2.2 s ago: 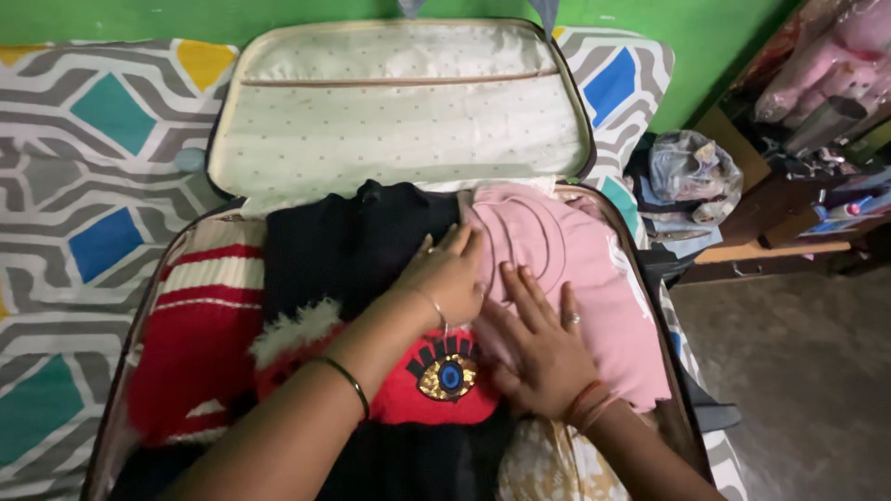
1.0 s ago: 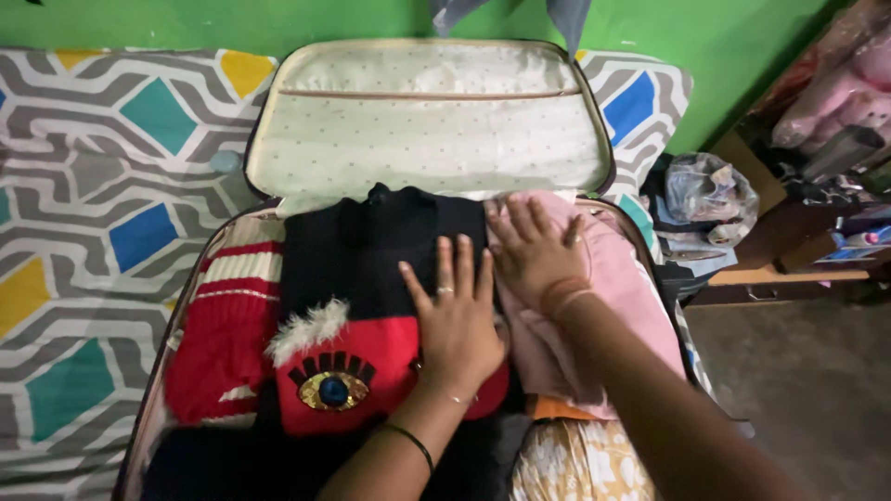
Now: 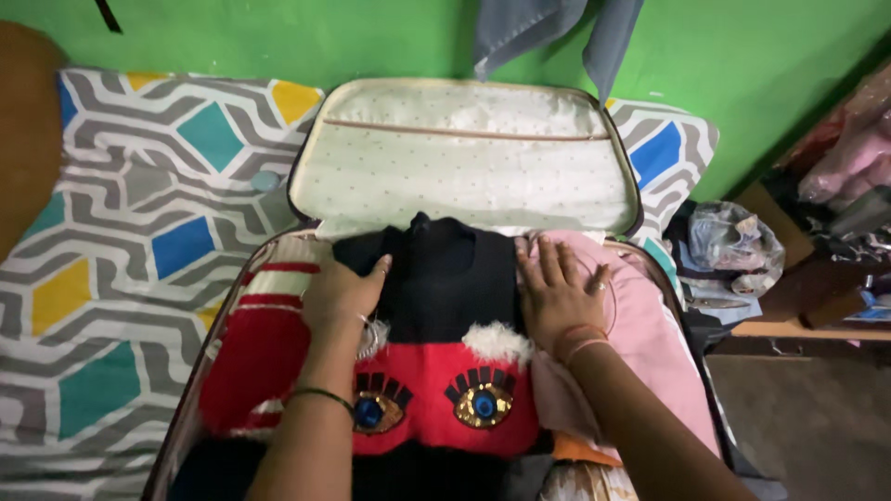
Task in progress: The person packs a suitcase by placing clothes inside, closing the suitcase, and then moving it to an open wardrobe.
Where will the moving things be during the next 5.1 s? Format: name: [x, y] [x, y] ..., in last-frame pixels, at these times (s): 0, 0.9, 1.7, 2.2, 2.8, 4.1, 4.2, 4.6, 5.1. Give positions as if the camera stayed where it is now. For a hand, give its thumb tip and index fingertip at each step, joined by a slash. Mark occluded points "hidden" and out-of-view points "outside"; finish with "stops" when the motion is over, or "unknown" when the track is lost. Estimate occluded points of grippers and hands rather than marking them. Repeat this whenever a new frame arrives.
black and red sweater with sequin eyes: [429, 341] [417, 335] [421, 339] [395, 348] [409, 360] [419, 345] [417, 337] stops
light pink top: [620, 341] [620, 341] [620, 341] [620, 341] [620, 341] [620, 341] [620, 341] [620, 341] [644, 339]
left hand: [383, 261]/[325, 260] [335, 245]/[318, 251] [377, 249]/[369, 240] [500, 392]/[492, 304] [315, 389]/[297, 400] [424, 320]/[401, 274] [453, 312]/[429, 268] [579, 285]/[576, 257] [589, 281]/[569, 260]
right hand: [524, 289]/[523, 250] [531, 291]/[529, 248] [527, 290]/[525, 255] [519, 335]/[517, 291] [484, 464]/[478, 390] [443, 346]/[449, 299] [502, 306]/[498, 276] [560, 328]/[583, 272] [558, 394]/[581, 327]

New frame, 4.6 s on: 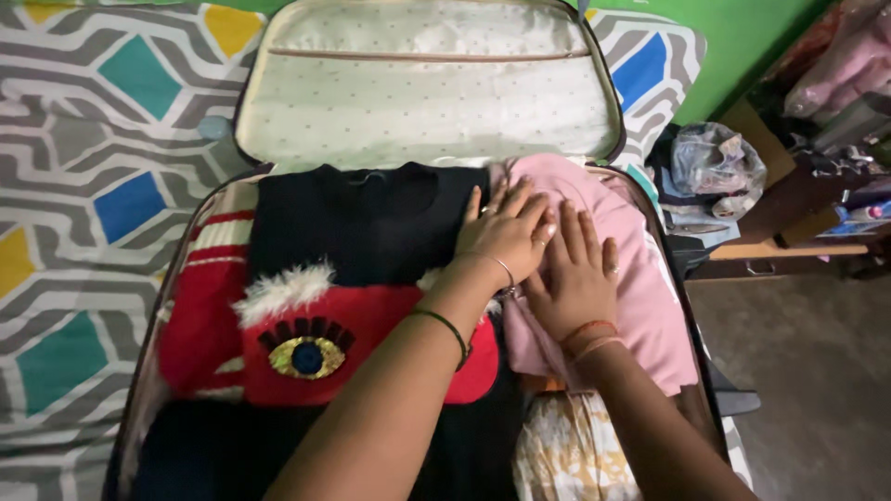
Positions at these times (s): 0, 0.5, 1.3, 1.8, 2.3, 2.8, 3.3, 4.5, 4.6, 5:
light pink top: [592, 271] [612, 280] [586, 268] [577, 278] [565, 278] [586, 288] [574, 292] [576, 299] stops
left hand: [548, 225]/[545, 195] [559, 221]/[538, 201] [575, 200]/[555, 165] [558, 217]/[530, 184] [556, 245]/[538, 199] [540, 230]/[535, 191] [539, 224]/[530, 185] [403, 324]/[366, 251] [383, 326]/[345, 259] [223, 408]/[185, 361]
right hand: [527, 270]/[553, 210] [524, 337]/[549, 269] [603, 220]/[613, 187] [575, 219]/[590, 206] [547, 202]/[582, 200] [546, 200]/[580, 198] [562, 214]/[588, 202] [486, 359]/[534, 267] [486, 351]/[538, 272] [395, 497]/[399, 416]

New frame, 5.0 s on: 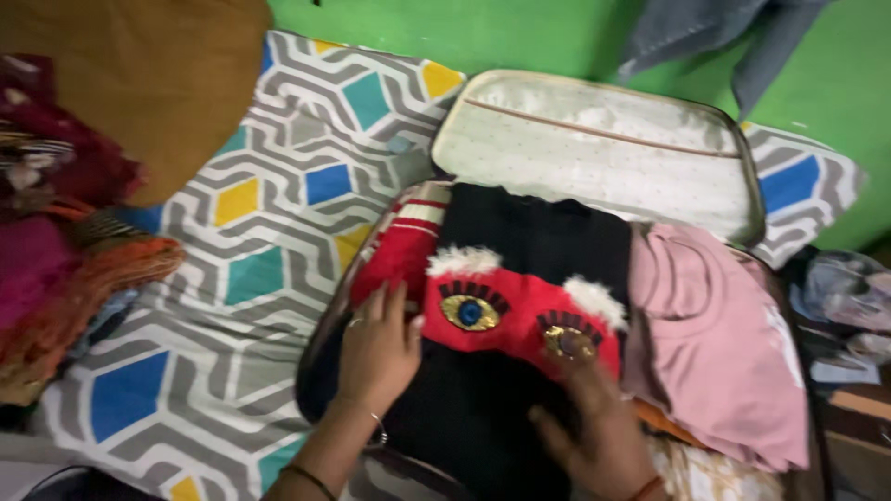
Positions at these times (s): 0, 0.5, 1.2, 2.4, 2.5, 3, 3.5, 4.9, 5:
folded magenta cloth: [28, 267] [28, 267] [28, 267] [28, 267] [28, 267] [28, 267] outside outside outside
left hand: [423, 323]/[405, 287] [408, 366]/[381, 307] [408, 341]/[389, 304] [333, 331]/[336, 284] [281, 320]/[281, 275] [78, 290]/[62, 253] [107, 314]/[37, 291] outside [44, 252]/outside
right hand: [537, 415]/[553, 352] [458, 449]/[464, 359] [489, 428]/[514, 349] [454, 327]/[453, 297] [412, 315]/[412, 289] [218, 278]/[215, 250] [167, 271]/[165, 251] [106, 274]/[118, 274] [103, 246]/[106, 252]

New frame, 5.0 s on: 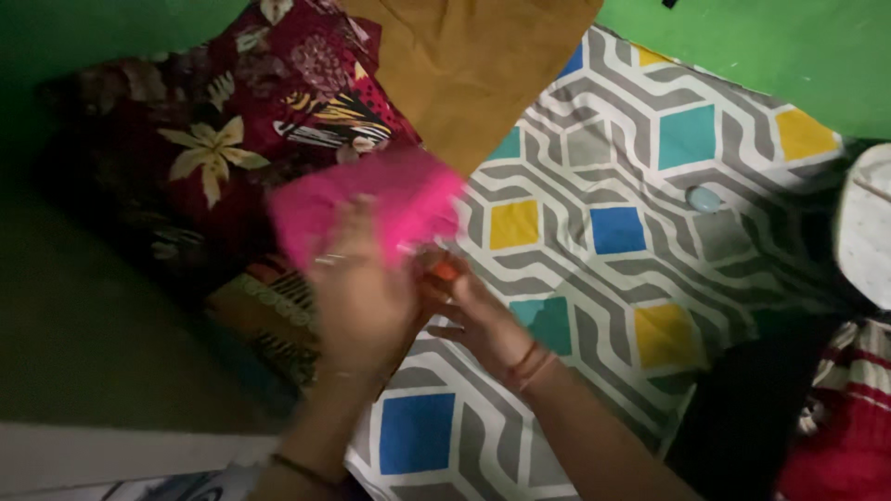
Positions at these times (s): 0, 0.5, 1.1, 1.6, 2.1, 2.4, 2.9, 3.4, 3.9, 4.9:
folded magenta cloth: [369, 206] [580, 285] [588, 288] [589, 283] [622, 322] [572, 321] [528, 344] [513, 341] stops
door with red rose print: [125, 480] [125, 480] [125, 480] [125, 480] [125, 480] [125, 480] [125, 480] [125, 480] [125, 480] outside
left hand: [398, 263]/[365, 204] [541, 305]/[520, 269] [516, 264]/[529, 263] [527, 257]/[531, 238] [560, 281]/[563, 283] [523, 298]/[519, 281] [481, 305]/[464, 283] [440, 296]/[415, 264] [370, 336]/[329, 293] outside/[41, 418]
right hand: [464, 281]/[435, 265] [581, 279]/[561, 262] [601, 286]/[579, 261] [701, 275]/[630, 259] [704, 278]/[642, 265] [660, 300]/[627, 289] [595, 322]/[585, 305] [576, 336]/[565, 317] [530, 359]/[518, 336] [371, 407]/[361, 355]

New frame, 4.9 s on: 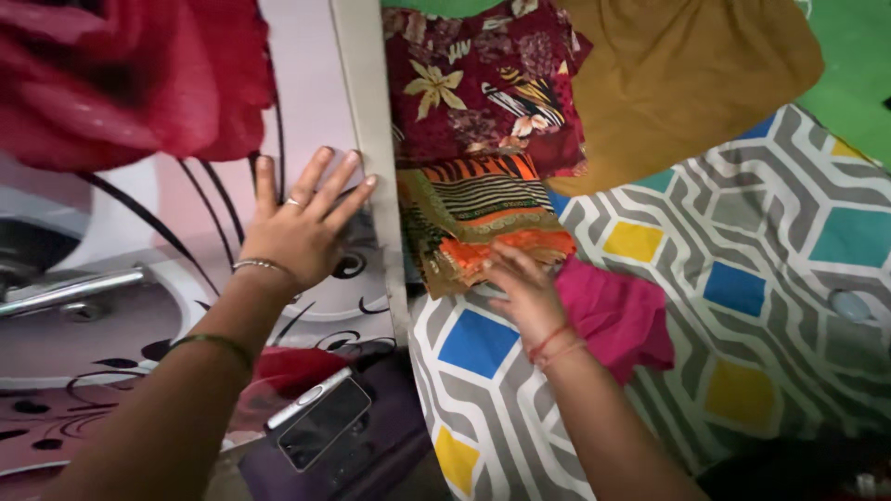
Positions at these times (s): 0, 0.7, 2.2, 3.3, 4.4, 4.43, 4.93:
door with red rose print: [174, 237] [68, 203] [29, 207] [66, 210] [99, 190] [106, 192] [146, 188]
left hand: [345, 233]/[371, 176] [142, 92]/outside outside outside outside outside [13, 108]/outside
right hand: [495, 267]/[496, 245] [224, 125]/[162, 8] [25, 16]/outside [30, 28]/outside [37, 27]/outside [42, 25]/outside [82, 23]/outside

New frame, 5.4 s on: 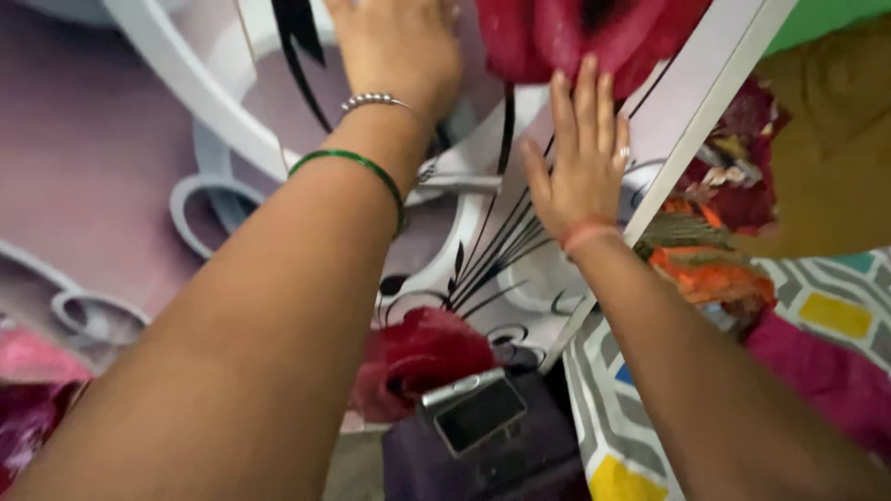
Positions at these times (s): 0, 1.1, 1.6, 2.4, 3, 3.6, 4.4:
door with red rose print: [404, 153] [349, 287] stops
black smartphone: [479, 415] [484, 376] [485, 356] [391, 401] outside outside hidden
left hand: [451, 31]/[434, 9] [471, 413]/[451, 345] [473, 392]/[445, 347] [367, 432]/[355, 405] outside outside [130, 472]/[86, 479]
right hand: [525, 146]/[561, 80] [479, 435]/[509, 393] [478, 432]/[509, 394] [426, 436]/[437, 379] outside/[172, 492] outside [211, 460]/[223, 420]

